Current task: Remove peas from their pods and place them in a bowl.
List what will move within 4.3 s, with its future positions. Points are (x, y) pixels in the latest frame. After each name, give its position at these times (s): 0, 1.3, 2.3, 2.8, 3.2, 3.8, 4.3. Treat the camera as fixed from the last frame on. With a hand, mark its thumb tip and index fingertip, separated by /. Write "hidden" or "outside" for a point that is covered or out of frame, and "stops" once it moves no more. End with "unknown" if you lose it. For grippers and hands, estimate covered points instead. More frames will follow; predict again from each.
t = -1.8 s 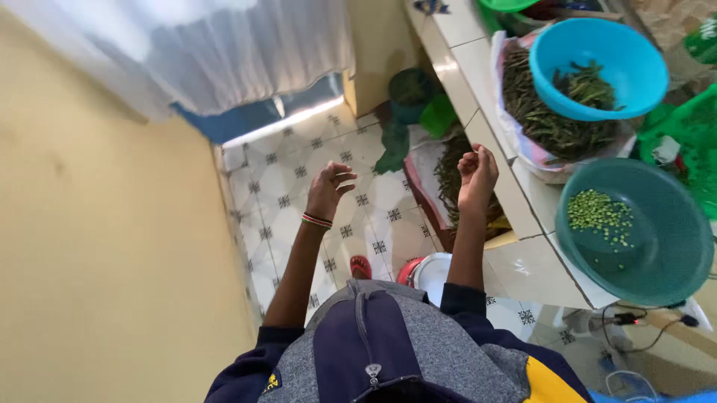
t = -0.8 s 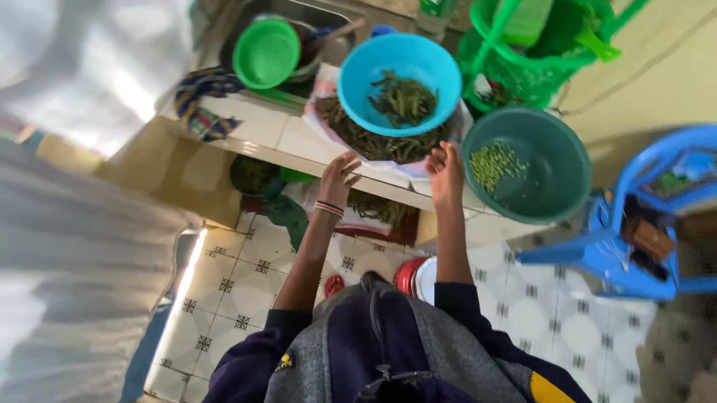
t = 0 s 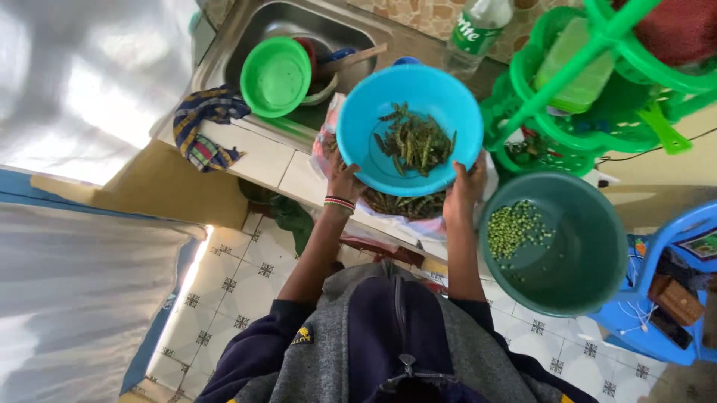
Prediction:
light blue plastic basin: (410, 130) (347, 90) (350, 97) stops
left hand: (358, 166)/(344, 144) (396, 104)/(389, 81) (497, 154)/(502, 140) (487, 157)/(495, 156) (490, 163)/(492, 164) (495, 170)/(503, 168) (510, 161)/(515, 159)
right hand: (455, 162)/(468, 153) (529, 145)/(524, 140) (502, 172)/(510, 169) (514, 156)/(511, 153) (518, 149)/(503, 154) (522, 157)/(507, 168) (521, 165)/(511, 166)

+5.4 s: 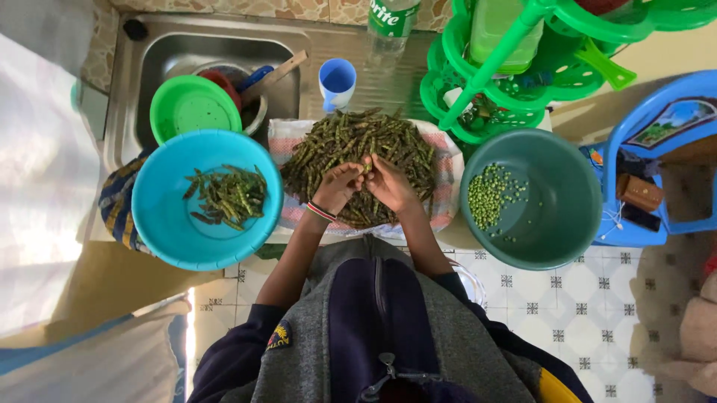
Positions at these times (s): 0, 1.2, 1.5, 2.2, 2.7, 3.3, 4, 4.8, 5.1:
green pea pod: (366, 169) (356, 169) (358, 172) (356, 173) (354, 172) (353, 176) (354, 172) (324, 177) hidden
left hand: (355, 168)/(360, 170) (353, 174)/(357, 171) (353, 172)/(358, 179) (353, 171)/(355, 175) (349, 172)/(346, 173) (344, 169)/(345, 179) (348, 170)/(346, 177) (319, 166)/(314, 173) (316, 159)/(319, 169)
right hand: (378, 153)/(369, 162) (361, 160)/(356, 162) (361, 162)/(357, 165) (356, 169)/(358, 170) (365, 170)/(355, 165) (362, 174)/(357, 167) (362, 169)/(358, 171) (373, 153)/(375, 154) (373, 184)/(369, 173)

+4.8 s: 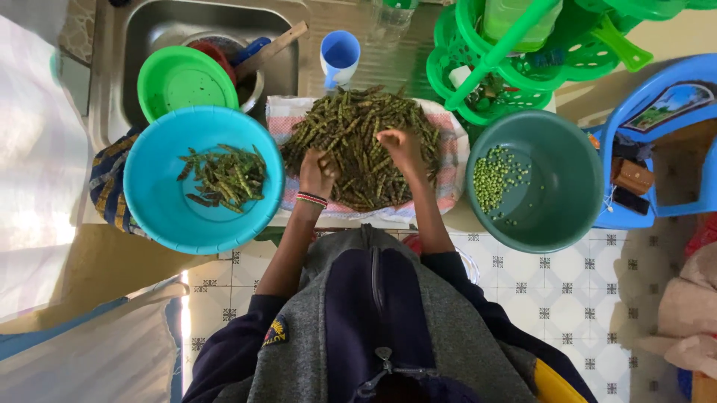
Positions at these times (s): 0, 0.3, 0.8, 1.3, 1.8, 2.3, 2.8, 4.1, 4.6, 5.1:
green pea pod: hidden hidden (383, 159) (362, 153) (374, 157) (372, 164) (361, 161) (384, 141) (369, 163) (363, 160)
left hand: (320, 151)/(316, 158) (317, 143)/(321, 153) (323, 143)/(321, 152) (361, 154)/(363, 147) (366, 160)/(370, 161) (367, 167)/(372, 177) (355, 159)/(359, 163) (349, 147)/(353, 150) (364, 154)/(366, 158) (354, 149)/(361, 160)
right hand: (377, 136)/(379, 137) (377, 169)/(373, 158) (382, 168)/(379, 158) (366, 160)/(366, 155) (381, 147)/(375, 150) (380, 144)/(373, 160) (369, 157)/(367, 153) (392, 149)/(389, 146) (378, 154)/(371, 150) (378, 153)/(369, 150)

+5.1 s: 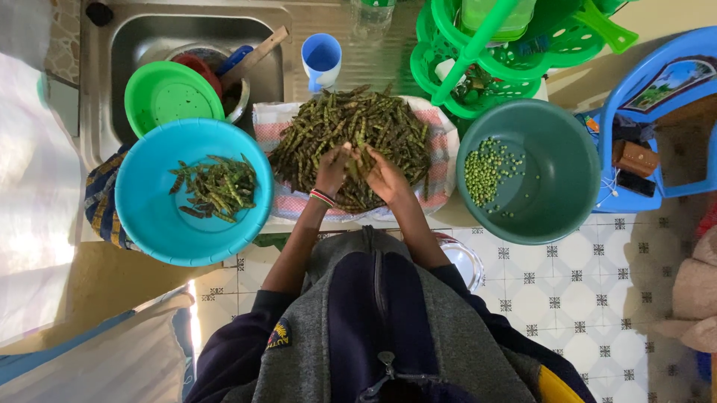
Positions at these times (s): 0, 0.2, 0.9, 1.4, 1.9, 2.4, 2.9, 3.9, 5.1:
green pea pod: (357, 158) (355, 145) (352, 146) (354, 153) (336, 162) hidden hidden hidden hidden
left hand: (348, 147)/(355, 158) (340, 145)/(344, 153) (338, 140)/(337, 150) (349, 144)/(350, 154) (328, 141)/(331, 152) (345, 151)/(344, 157) (347, 177)/(346, 173) (359, 148)/(357, 158) (369, 153)/(371, 155)
right hand: (373, 150)/(363, 147) (367, 151)/(361, 148) (375, 151)/(368, 147) (366, 151)/(358, 148) (392, 178)/(393, 177) (377, 200)/(390, 199) (376, 198)/(384, 199) (474, 142)/(470, 151) (378, 136)/(372, 141)

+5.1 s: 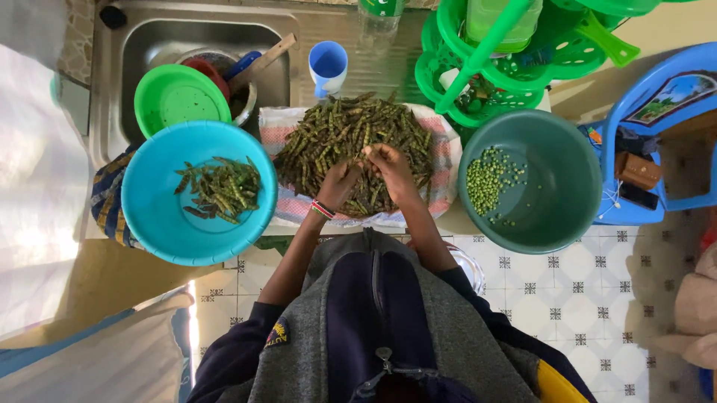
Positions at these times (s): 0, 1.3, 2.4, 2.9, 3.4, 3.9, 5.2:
left hand: (360, 165)/(362, 168) (360, 166)/(360, 163) (359, 165)/(354, 164) (354, 168)/(360, 173) (359, 168)/(355, 164) (346, 161)/(351, 166) (324, 144)/(325, 165)
right hand: (369, 149)/(363, 154) (379, 156)/(371, 155) (374, 162)/(365, 156) (368, 170)/(365, 164) (380, 158)/(365, 160) (368, 171)/(363, 165) (370, 177)/(388, 193)

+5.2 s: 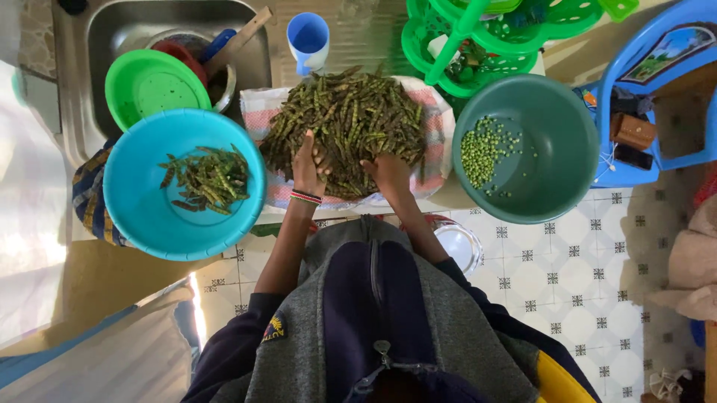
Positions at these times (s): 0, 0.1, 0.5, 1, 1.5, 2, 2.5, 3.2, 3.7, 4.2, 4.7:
green pea pod: (373, 158) (374, 157) (368, 148) (362, 145) (355, 153) (344, 148) (353, 148) (352, 154) (346, 153) stops
left hand: (308, 133)/(311, 154) (309, 136)/(313, 154) (337, 148)/(343, 147) (353, 157)/(352, 156) (348, 157)/(354, 167) (329, 147)/(336, 158) (348, 157)/(340, 155) (349, 160)/(341, 155) (336, 148)/(335, 157) (338, 151)/(336, 147) (326, 146)/(335, 157)
right hand: (360, 163)/(379, 177) (361, 164)/(381, 178) (377, 137)/(377, 145) (365, 137)/(361, 140) (359, 135)/(355, 150) (356, 147)/(346, 136) (355, 148)/(352, 136) (364, 142)/(353, 139) (353, 151)/(348, 145) stops

